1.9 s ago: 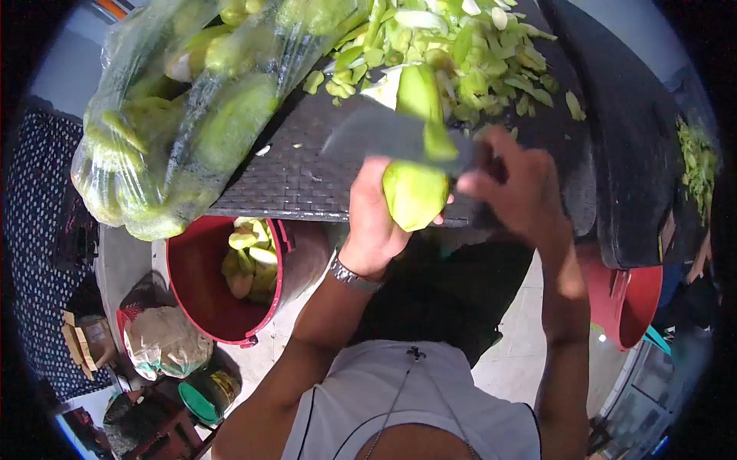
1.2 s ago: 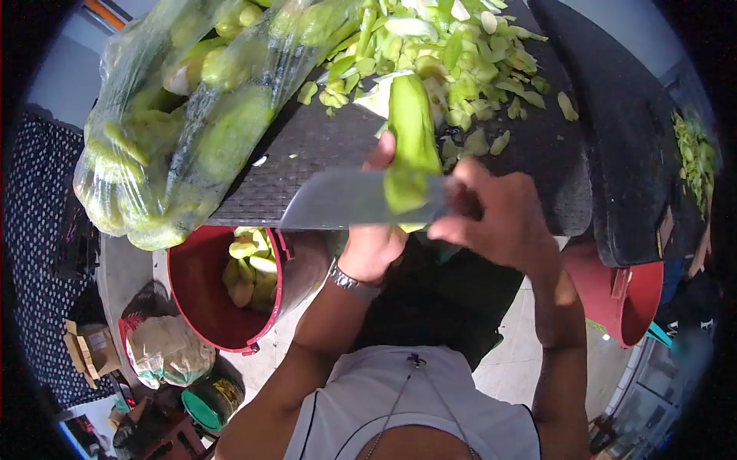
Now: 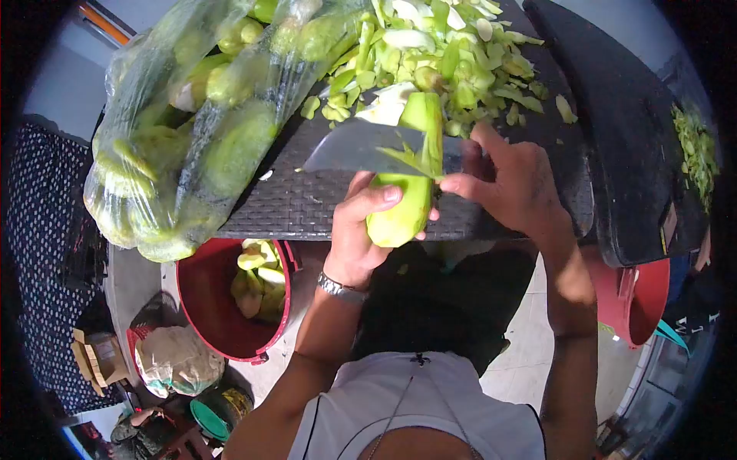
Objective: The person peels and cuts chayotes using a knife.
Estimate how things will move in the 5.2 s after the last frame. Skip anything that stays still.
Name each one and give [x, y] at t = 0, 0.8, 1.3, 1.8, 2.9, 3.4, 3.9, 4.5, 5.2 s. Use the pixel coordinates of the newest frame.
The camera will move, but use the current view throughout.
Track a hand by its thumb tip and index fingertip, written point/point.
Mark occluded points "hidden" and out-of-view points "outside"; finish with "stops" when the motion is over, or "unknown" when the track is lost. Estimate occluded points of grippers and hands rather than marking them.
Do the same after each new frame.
peeled chayote: [409, 175] [414, 183] [403, 161] [411, 162] [400, 161] [397, 157] [411, 171] [418, 175] [396, 151]
large knife with red handle: [415, 152] [447, 102] [389, 197] [393, 229] [443, 120] [402, 204] [418, 179] [413, 175] [388, 185]
left hand: [392, 191]/[418, 164] [414, 218]/[408, 155] [356, 148]/[397, 141] [378, 138]/[422, 136] [364, 128]/[409, 129] [358, 133]/[405, 135] [352, 147]/[394, 142] [370, 152]/[401, 147] [415, 199]/[381, 125]
right hand: [442, 189]/[479, 159] [469, 140]/[497, 133] [417, 233]/[450, 203] [412, 264]/[457, 224] [468, 171]/[485, 174] [436, 231]/[473, 193] [454, 209]/[482, 180] [445, 199]/[481, 174] [429, 209]/[452, 181]

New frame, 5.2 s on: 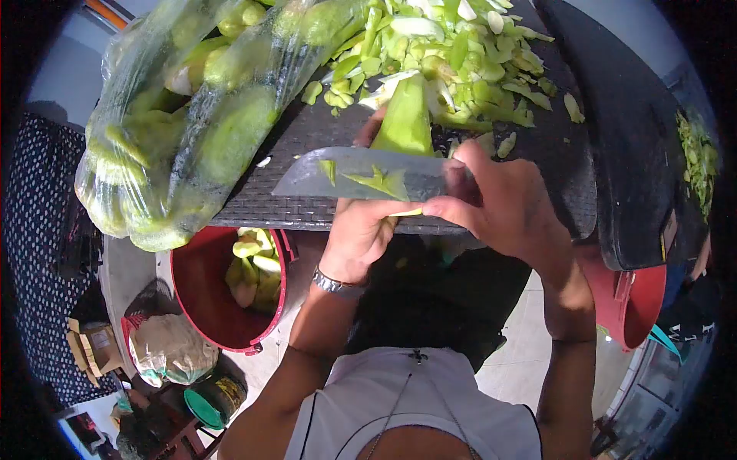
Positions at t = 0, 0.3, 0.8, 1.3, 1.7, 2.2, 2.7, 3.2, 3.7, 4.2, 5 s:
peeled chayote: [403, 140] [401, 167] [402, 163] [405, 144] [412, 148] [417, 165] [419, 153] [407, 168] [408, 148] [411, 160] [418, 168]
large knife with red handle: [394, 176] [433, 111] [476, 98] [388, 188] [402, 188] [421, 146] [399, 177] [466, 100] [387, 207] [425, 156] [437, 147]
left hand: [421, 193]/[387, 113] [425, 208]/[396, 126] [421, 204]/[394, 125] [363, 131]/[404, 129] [360, 136]/[408, 133] [366, 145]/[409, 137] [365, 150]/[409, 146] [363, 145]/[417, 142] [370, 123]/[425, 123] [371, 143]/[412, 140] [380, 157]/[427, 164]
right hand: [436, 203]/[461, 175] [454, 172]/[483, 147] [488, 143]/[508, 128] [426, 228]/[459, 195] [438, 222]/[474, 189] [453, 181]/[486, 154] [432, 200]/[467, 167] [489, 132]/[509, 121] [427, 240]/[457, 202] [444, 207]/[484, 177] [460, 184]/[495, 159]

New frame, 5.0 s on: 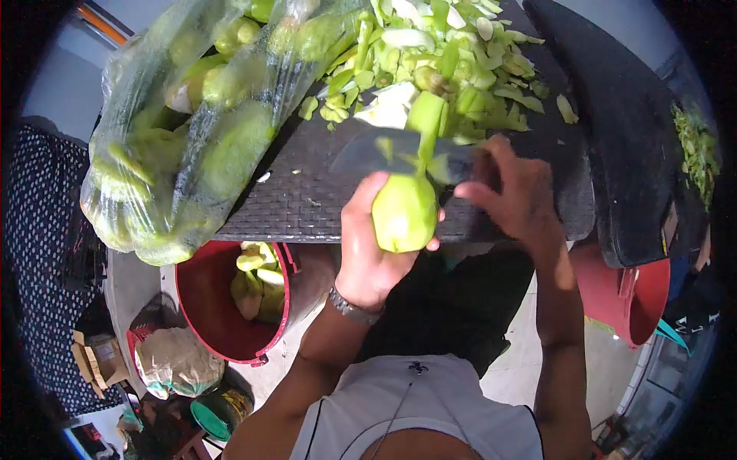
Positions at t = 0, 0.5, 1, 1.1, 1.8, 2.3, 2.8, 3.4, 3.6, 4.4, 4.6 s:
peeled chayote: [411, 179] [399, 171] [385, 156] [392, 153] [395, 165] [404, 174] [385, 174] [418, 189] [414, 185] [422, 199] [423, 195]
large knife with red handle: [430, 158] [471, 106] [408, 137] [384, 195] [410, 204] [411, 193] [442, 170] [404, 194] [399, 213] [405, 188] [405, 172]
left hand: [374, 170]/[420, 175] [361, 156]/[412, 162] [346, 138]/[391, 130] [360, 142]/[397, 138] [361, 142]/[406, 140] [345, 176]/[395, 155] [350, 157]/[384, 140] [360, 173]/[407, 159] [369, 170]/[423, 169] [409, 212]/[433, 202] [393, 180]/[434, 178]
right hand: [454, 193]/[488, 166] [490, 142]/[511, 121] [442, 189]/[468, 183] [421, 230]/[454, 201] [439, 234]/[474, 202] [440, 225]/[473, 189] [467, 200]/[492, 175] [440, 202]/[468, 178] [441, 203]/[457, 180] [461, 170]/[464, 172] [466, 164]/[467, 168]

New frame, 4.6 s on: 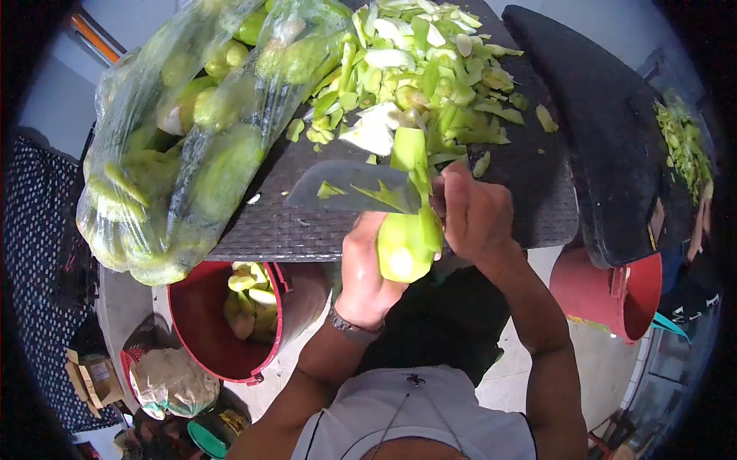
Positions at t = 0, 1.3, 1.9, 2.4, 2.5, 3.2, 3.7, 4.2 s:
peeled chayote: [407, 212] [405, 213] [375, 196] [390, 183] [389, 183] [394, 183] [375, 187] [403, 210]
large knife with red handle: [389, 191] [391, 183] [388, 176] [374, 257] [374, 259] [389, 238] [419, 181] [407, 169]
left hand: [378, 199]/[417, 195] [401, 222]/[427, 190] [341, 174]/[378, 166] [361, 167]/[394, 158] [360, 167]/[390, 156] [360, 170]/[399, 164] [333, 170]/[374, 160] [372, 189]/[416, 192]
right hand: [446, 180]/[448, 184] [419, 193]/[446, 174] [416, 220]/[441, 205] [403, 291]/[443, 242] [400, 290]/[440, 244] [416, 268]/[455, 223] [444, 212]/[476, 198] [426, 193]/[457, 165]

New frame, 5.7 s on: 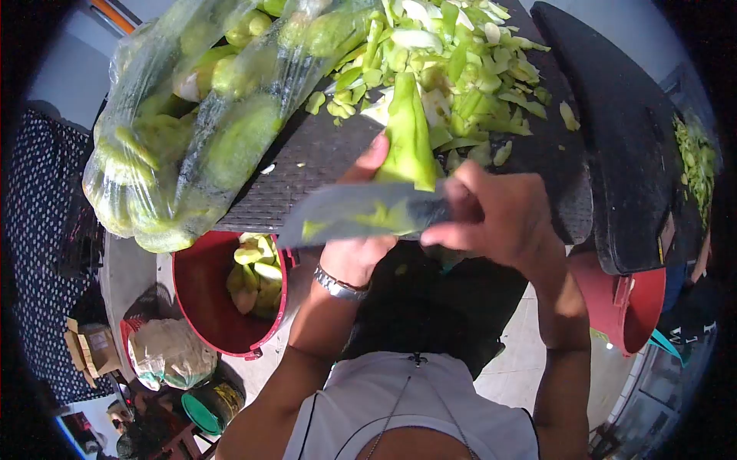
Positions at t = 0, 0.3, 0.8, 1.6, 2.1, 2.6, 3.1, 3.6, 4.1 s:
peeled chayote: [407, 152] [410, 167] [401, 166] [399, 164] [406, 172] [352, 154] [303, 193] [342, 209] [280, 200]
large knife with red handle: [397, 212] [405, 178] [480, 68] [477, 82] [428, 146] [469, 107] [460, 56] [391, 198] [335, 182]
pile of chayote peels: [444, 71] [444, 71] [444, 71] [444, 71] [444, 71] [444, 71] [426, 69] [428, 65] [430, 35]
left hand: [367, 140]/[406, 141] [343, 161]/[394, 147] [372, 141]/[417, 145] [356, 144]/[420, 148] [423, 202]/[416, 153] [342, 130]/[370, 131] [291, 193]/[324, 169] [340, 225]/[378, 164] [270, 231]/[306, 160]
right hand: [428, 236]/[466, 197] [435, 209]/[475, 174] [498, 94]/[516, 109] [491, 120]/[507, 128] [466, 175]/[491, 161] [485, 162]/[508, 147] [462, 92]/[495, 85] [436, 193]/[436, 148] [439, 87]/[421, 74]

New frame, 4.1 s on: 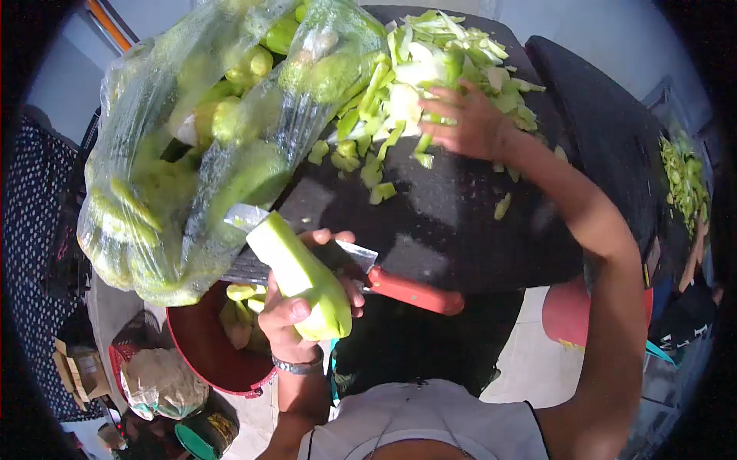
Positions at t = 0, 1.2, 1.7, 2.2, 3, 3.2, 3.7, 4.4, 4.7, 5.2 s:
peeled chayote: [301, 276] [284, 299] [335, 249] [337, 253] [386, 216] [397, 210] [397, 181] [433, 194] [432, 195] [434, 202]
large knife with red handle: [355, 259] [335, 278] [392, 238] [386, 237] [413, 202] [450, 162] [552, 193] [410, 265] [407, 262] [412, 259]
pile of chayote peels: [435, 83] [452, 70] [457, 79] [444, 67] [453, 79] stops
left hand: [296, 311]/[322, 230] [283, 333]/[302, 250] [327, 289]/[361, 218] [337, 283]/[363, 217] [381, 191]/[406, 189] [357, 172]/[415, 169] [365, 145]/[422, 137] [403, 158]/[445, 170] [402, 157]/[439, 170] [409, 165]/[437, 172]
right hand: [442, 139]/[426, 126] [397, 101]/[388, 88] [481, 187]/[541, 156] [484, 79]/[491, 65] [435, 242]/[434, 192] [468, 213]/[485, 185] [517, 240]/[508, 243] [449, 302]/[485, 202] [448, 292]/[477, 197] [453, 288]/[469, 196]

